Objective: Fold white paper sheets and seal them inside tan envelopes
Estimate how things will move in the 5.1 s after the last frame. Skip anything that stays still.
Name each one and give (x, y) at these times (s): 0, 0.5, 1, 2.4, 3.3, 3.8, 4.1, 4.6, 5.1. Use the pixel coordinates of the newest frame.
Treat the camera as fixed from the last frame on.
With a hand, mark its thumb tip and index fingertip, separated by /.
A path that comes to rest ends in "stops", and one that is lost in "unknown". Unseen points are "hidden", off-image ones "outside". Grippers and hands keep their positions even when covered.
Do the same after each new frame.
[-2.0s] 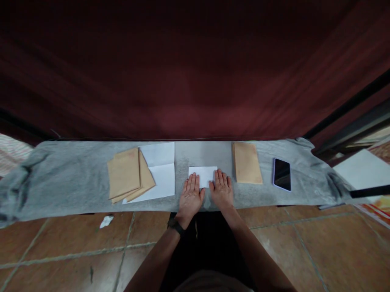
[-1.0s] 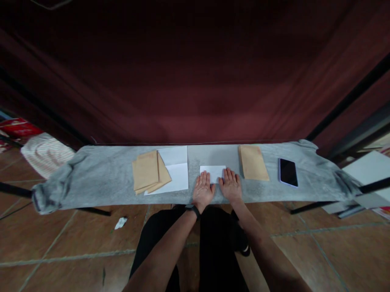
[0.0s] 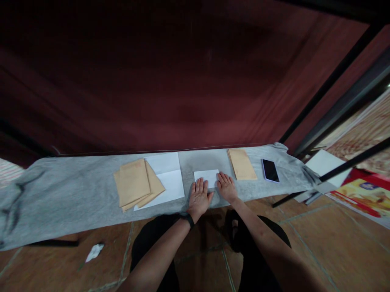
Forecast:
left hand: (212, 193)/(207, 182) (212, 194)/(207, 182) (211, 186)/(210, 176) (205, 180)/(199, 171) (205, 180)/(199, 170) (218, 197)/(215, 186) (219, 200)/(216, 188) (214, 194)/(213, 182) (203, 185)/(203, 176)
right hand: (219, 183)/(218, 175) (219, 183)/(218, 175) (219, 183)/(218, 175) (215, 181)/(214, 170) (214, 178)/(214, 168) (212, 191)/(205, 181) (210, 186)/(204, 178) (210, 181)/(205, 172) (209, 200)/(206, 185)

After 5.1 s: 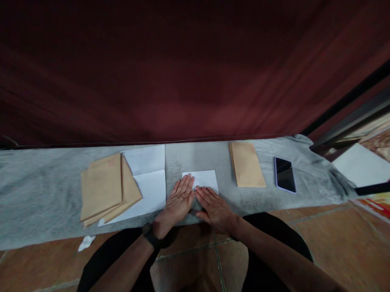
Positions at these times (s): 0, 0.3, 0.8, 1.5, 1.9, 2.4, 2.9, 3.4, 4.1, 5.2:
left hand: (191, 193)/(193, 179) (189, 186)/(188, 173) (223, 206)/(227, 193) (214, 183)/(217, 172) (202, 174)/(201, 163) (213, 210)/(211, 188) (209, 201)/(205, 181) (201, 191)/(202, 176) (212, 190)/(219, 185) (192, 177)/(192, 170)
right hand: (197, 215)/(194, 195) (197, 217)/(193, 199) (196, 220)/(193, 207) (199, 218)/(192, 201) (204, 206)/(200, 194) (212, 193)/(207, 181) (213, 181)/(210, 169) (205, 202)/(201, 187) (197, 221)/(193, 208) (205, 199)/(202, 188)

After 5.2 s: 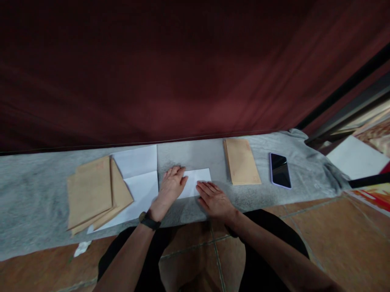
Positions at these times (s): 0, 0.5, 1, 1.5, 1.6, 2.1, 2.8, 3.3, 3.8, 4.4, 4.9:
folded white paper: (194, 182) (191, 185) (204, 166) (194, 178) stops
left hand: (185, 177)/(185, 170) (186, 178)/(182, 180) (183, 169)/(185, 165) (181, 176)/(176, 158) (182, 177)/(178, 159) (199, 187)/(199, 173) (190, 192)/(182, 177) (198, 188)/(199, 173) (192, 183)/(185, 171) (189, 184)/(181, 171) (188, 184)/(181, 171)
right hand: (199, 200)/(196, 189) (192, 207)/(191, 188) (210, 171)/(200, 168) (210, 182)/(210, 172) (211, 184)/(211, 172) (203, 191)/(198, 178) (206, 190)/(209, 175) (196, 186)/(195, 172) (201, 182)/(203, 168) (209, 180)/(211, 167) (203, 200)/(201, 185)

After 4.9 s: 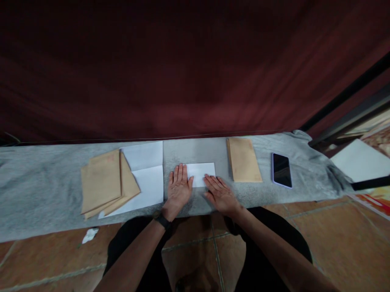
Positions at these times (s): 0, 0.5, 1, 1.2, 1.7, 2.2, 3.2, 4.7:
left hand: (191, 178)/(185, 166) (212, 206)/(213, 188) (212, 209)/(209, 195) (212, 210)/(211, 195) (213, 209)/(214, 190) (204, 185)/(205, 174) (213, 183)/(218, 174) (204, 200)/(198, 180)
right hand: (205, 194)/(203, 180) (211, 183)/(209, 172) (185, 192)/(180, 186) (182, 184)/(178, 178) (189, 170)/(188, 162) (212, 169)/(209, 177) (220, 174)/(217, 173) (204, 188)/(206, 174)

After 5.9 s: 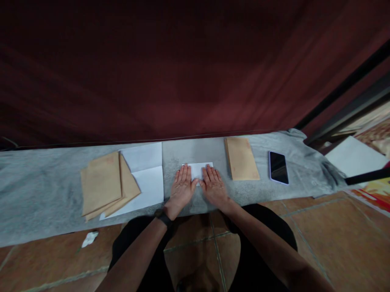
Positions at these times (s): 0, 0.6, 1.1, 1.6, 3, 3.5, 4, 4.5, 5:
folded white paper: (197, 174) (197, 174) (197, 174) (198, 174) (201, 165) (196, 173) stops
left hand: (196, 181)/(190, 167) (191, 181)/(187, 168) (194, 179)/(190, 168) (186, 175)/(185, 167) (189, 176)/(175, 160) unknown
right hand: (201, 182)/(204, 170) (207, 179)/(210, 167) (205, 182)/(208, 169) (205, 181)/(209, 168) (210, 168)/(207, 168) (212, 176)/(211, 183) (215, 179)/(216, 185) (215, 178)/(218, 183) (200, 175)/(197, 169)

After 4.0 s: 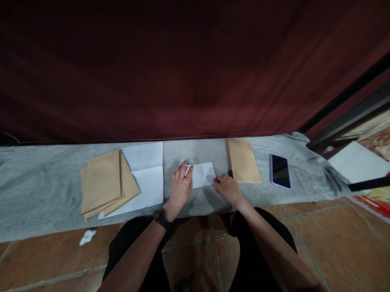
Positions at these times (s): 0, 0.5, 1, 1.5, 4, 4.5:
folded white paper: (199, 175) (199, 174) (198, 175) (198, 175) (205, 184) (213, 179)
tan envelope: (103, 182) (103, 182) (103, 182) (103, 182) hidden (175, 179)
left hand: (191, 179)/(194, 167) (206, 187)/(211, 177) (206, 192)/(210, 188) (206, 193)/(207, 182) unknown
right hand: (216, 180)/(217, 187) (216, 180)/(219, 185) (201, 177)/(198, 170) (203, 177)/(204, 166) (206, 181)/(208, 165) (198, 183)/(191, 183)

